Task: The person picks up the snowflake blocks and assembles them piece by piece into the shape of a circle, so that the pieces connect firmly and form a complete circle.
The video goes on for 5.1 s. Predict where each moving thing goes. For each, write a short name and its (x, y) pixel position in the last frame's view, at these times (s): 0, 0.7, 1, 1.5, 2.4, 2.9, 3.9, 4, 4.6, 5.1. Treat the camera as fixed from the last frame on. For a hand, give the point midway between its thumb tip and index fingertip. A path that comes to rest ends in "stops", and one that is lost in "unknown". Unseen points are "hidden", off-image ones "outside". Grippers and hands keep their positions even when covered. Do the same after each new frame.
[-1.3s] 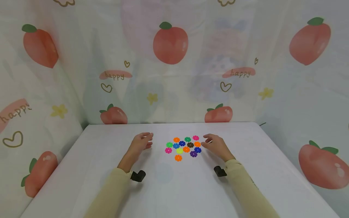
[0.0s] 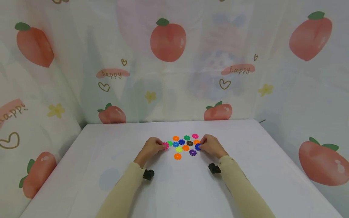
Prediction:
pink snowflake block: (166, 146) (158, 141) (160, 143) (164, 146) (166, 144) stops
dark blue snowflake block: (198, 147) (192, 140) (190, 140) (183, 139) (170, 142) stops
left hand: (170, 146) (163, 140) (165, 142) (169, 145) stops
right hand: (206, 145) (201, 138) (198, 138) (190, 138) (178, 140) (177, 141) (175, 141) (176, 141) stops

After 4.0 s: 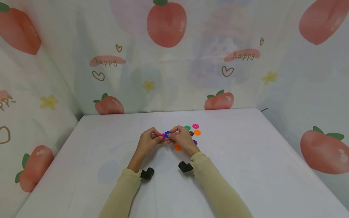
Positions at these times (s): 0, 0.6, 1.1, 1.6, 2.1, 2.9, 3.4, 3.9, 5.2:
dark blue snowflake block: (167, 134) (169, 133) (169, 133) (167, 134) (169, 133) (173, 133) (198, 136) stops
purple snowflake block: (195, 142) (195, 142) (195, 142) (195, 142) (195, 142) (195, 142) (195, 142) (192, 142) (173, 136)
right hand: (176, 133) (178, 132) (178, 131) (176, 133) (178, 132) (181, 131) (205, 133) (198, 141) (182, 133)

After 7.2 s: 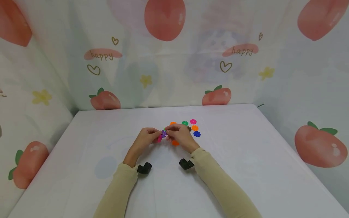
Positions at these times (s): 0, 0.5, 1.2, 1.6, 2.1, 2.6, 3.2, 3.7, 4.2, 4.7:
orange snowflake block: (176, 142) (176, 142) (176, 142) (176, 141) (176, 138) (173, 135) (170, 134) (169, 134) (169, 136) (168, 137)
right hand: (172, 130) (180, 138) (181, 143) (182, 140) (181, 139) (178, 136) (176, 135) (175, 136) (174, 139) (174, 139)

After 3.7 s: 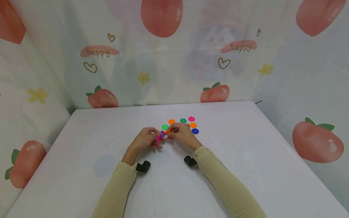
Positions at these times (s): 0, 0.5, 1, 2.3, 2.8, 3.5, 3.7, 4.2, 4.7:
right hand: (174, 134) (173, 136) (172, 137) (188, 132) (184, 132) (180, 129) (179, 128) (177, 129) (175, 129)

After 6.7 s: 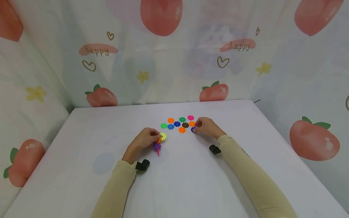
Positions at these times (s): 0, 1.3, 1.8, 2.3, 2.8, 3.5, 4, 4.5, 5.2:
dark blue snowflake block: (194, 130) (181, 129) (175, 132) (168, 135) (166, 135) stops
right hand: (200, 128) (188, 129) (183, 132) (175, 135) (173, 136) (173, 132) (170, 123) (168, 120) (170, 125)

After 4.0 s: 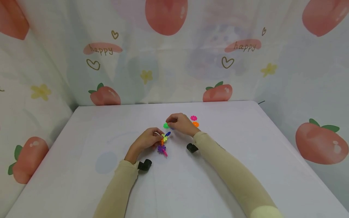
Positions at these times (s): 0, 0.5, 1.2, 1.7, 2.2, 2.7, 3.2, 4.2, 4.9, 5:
light green snowflake block: (166, 125) (166, 125) (167, 124) (170, 124) (173, 125) (174, 129) (173, 132) (171, 135) stops
right hand: (173, 123) (171, 121) (173, 125) (177, 123) (181, 123) (180, 127) (179, 129) (177, 131) stops

